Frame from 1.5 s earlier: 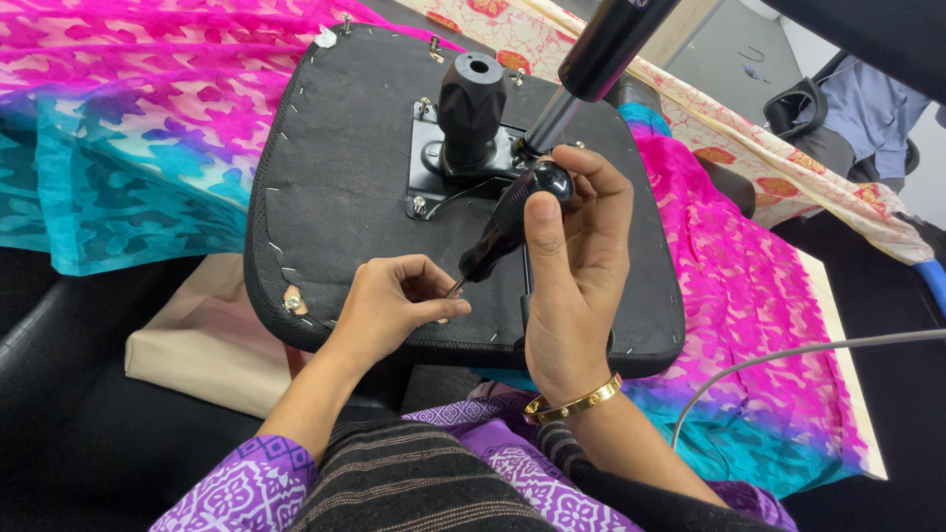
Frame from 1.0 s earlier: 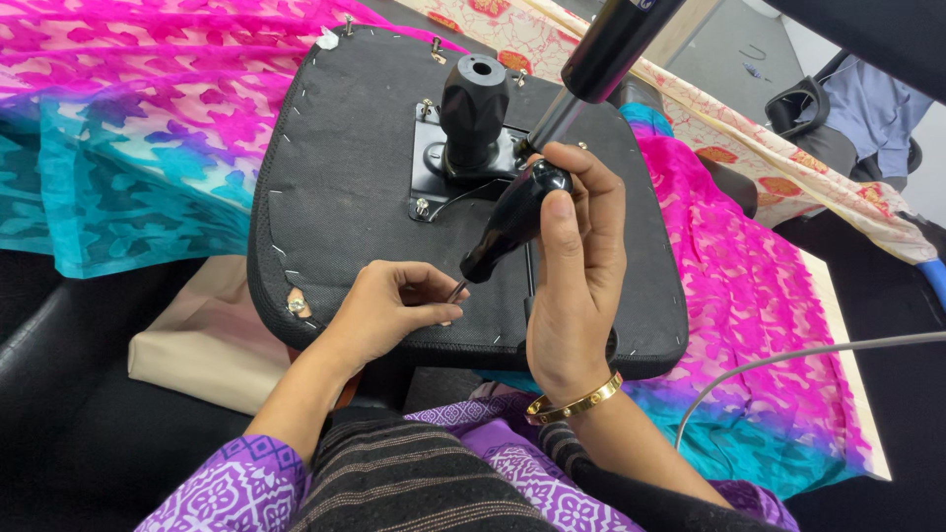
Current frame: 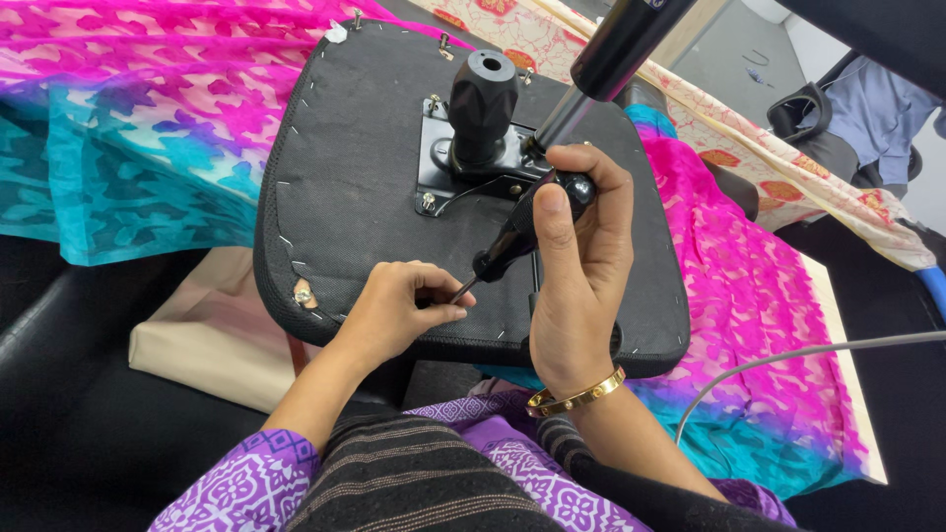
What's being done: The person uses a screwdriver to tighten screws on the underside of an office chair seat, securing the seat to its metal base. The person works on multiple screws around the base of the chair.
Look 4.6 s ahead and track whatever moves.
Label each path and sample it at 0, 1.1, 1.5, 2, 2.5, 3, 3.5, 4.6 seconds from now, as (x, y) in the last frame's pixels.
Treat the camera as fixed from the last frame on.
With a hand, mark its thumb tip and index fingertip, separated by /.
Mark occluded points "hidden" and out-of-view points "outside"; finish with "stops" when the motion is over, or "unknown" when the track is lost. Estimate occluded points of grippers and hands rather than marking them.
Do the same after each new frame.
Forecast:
right hand: (549, 193)/(556, 170) (558, 183)/(560, 165) (565, 195)/(560, 156) (562, 194)/(561, 146) (581, 199)/(573, 154) (594, 187)/(569, 151) (573, 193)/(569, 147) (573, 191)/(553, 162)

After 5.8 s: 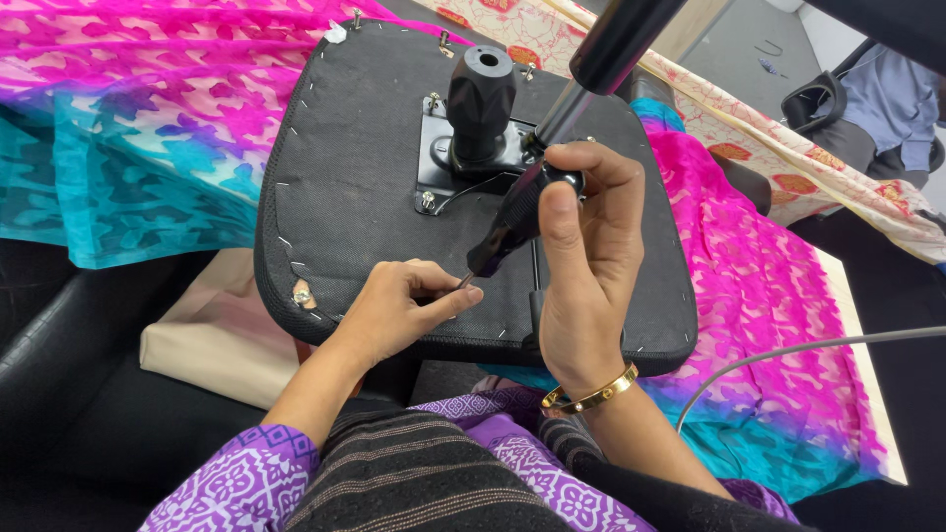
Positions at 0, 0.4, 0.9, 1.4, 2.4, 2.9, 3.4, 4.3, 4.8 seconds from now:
right hand: (560, 189)/(559, 170) (564, 191)/(571, 175) (569, 192)/(572, 179) (575, 195)/(573, 179) (565, 197)/(579, 178) (539, 200)/(586, 168) (542, 198)/(587, 168) (549, 195)/(569, 166) (545, 208)/(566, 164)

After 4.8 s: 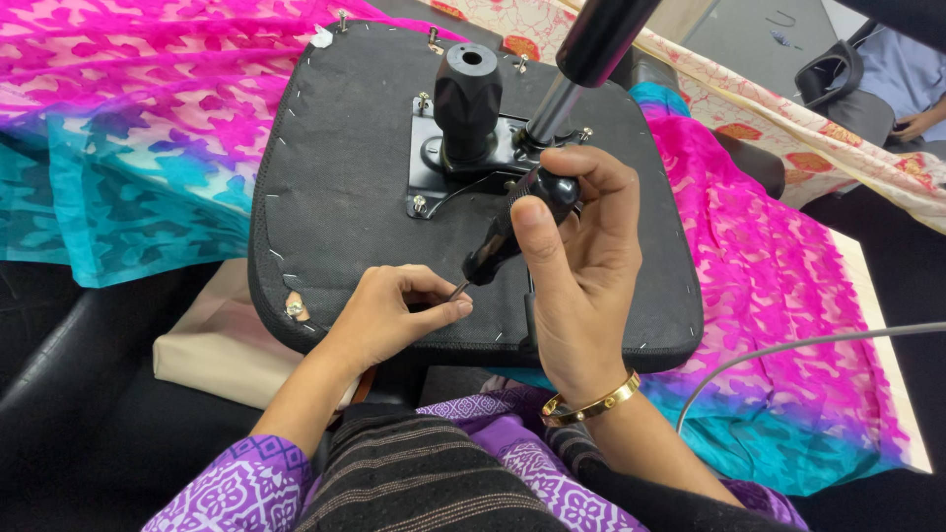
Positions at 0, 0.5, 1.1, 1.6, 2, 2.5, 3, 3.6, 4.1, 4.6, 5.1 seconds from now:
left hand: (465, 310)/(460, 301) (457, 324)/(461, 282) (462, 320)/(460, 304) (468, 310)/(454, 303) (469, 303)/(450, 306) (468, 304)/(445, 308) (469, 302)/(446, 306) (462, 309)/(453, 300) (467, 314)/(456, 309) (464, 318)/(465, 305) (468, 313)/(456, 300)
right hand: (533, 207)/(553, 161) (532, 201)/(555, 167) (550, 201)/(553, 148) (565, 193)/(546, 154) (534, 191)/(529, 162) (532, 194)/(522, 173) (522, 207)/(521, 187) (525, 188)/(534, 176) (544, 198)/(545, 172) (515, 201)/(554, 165) (535, 230)/(512, 196)

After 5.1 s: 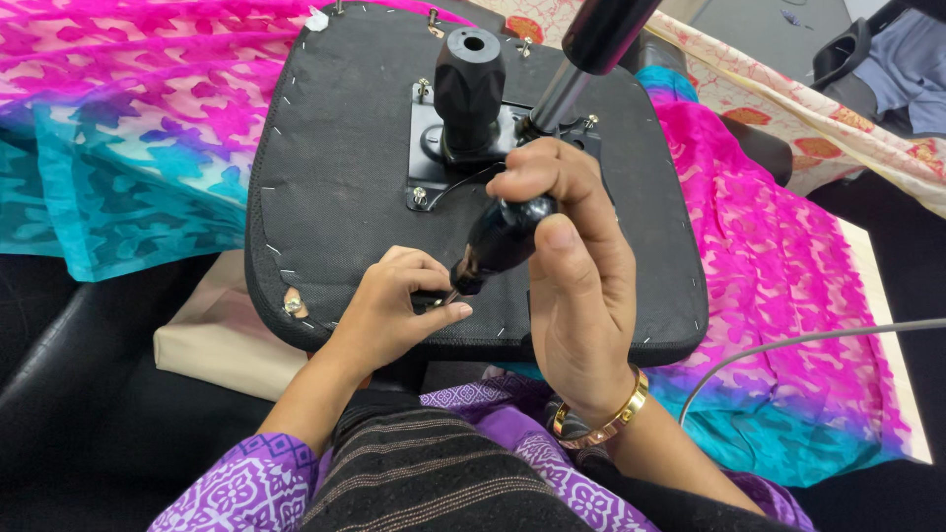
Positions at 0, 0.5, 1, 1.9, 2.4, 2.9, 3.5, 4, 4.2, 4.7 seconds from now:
black-handled screwdriver: (492, 247) (505, 239) (519, 240) (567, 272) (563, 269) stops
left hand: (467, 313)/(454, 299) (466, 314)/(459, 299) (464, 311)/(456, 300) (454, 287)/(456, 261) (454, 310)/(438, 302) (445, 282)/(414, 287) (445, 307)/(439, 296) (447, 286)/(421, 288) (450, 307)/(437, 302) (446, 285)/(418, 287)
right hand: (541, 234)/(517, 195) (587, 205)/(560, 167) (509, 248)/(581, 163) (587, 273)/(641, 253) (587, 270)/(633, 256) (582, 271)/(615, 269) stops

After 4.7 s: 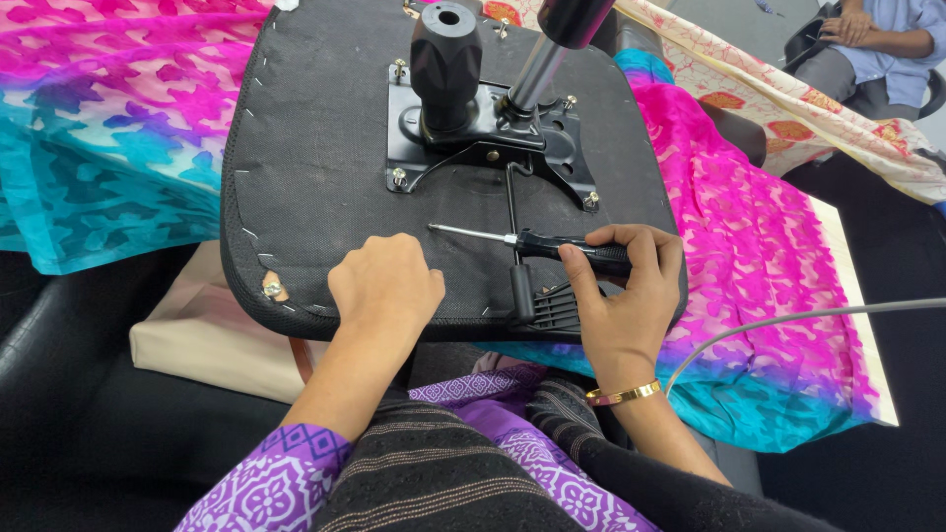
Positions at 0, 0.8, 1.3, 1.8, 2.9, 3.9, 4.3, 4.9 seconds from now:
left hand: (435, 271)/(406, 274) (438, 271)/(407, 277) (439, 275)/(420, 282) (444, 286)/(422, 283) (435, 289)/(420, 283) (436, 274)/(416, 278) (442, 275)/(426, 281) (434, 279)/(431, 280)

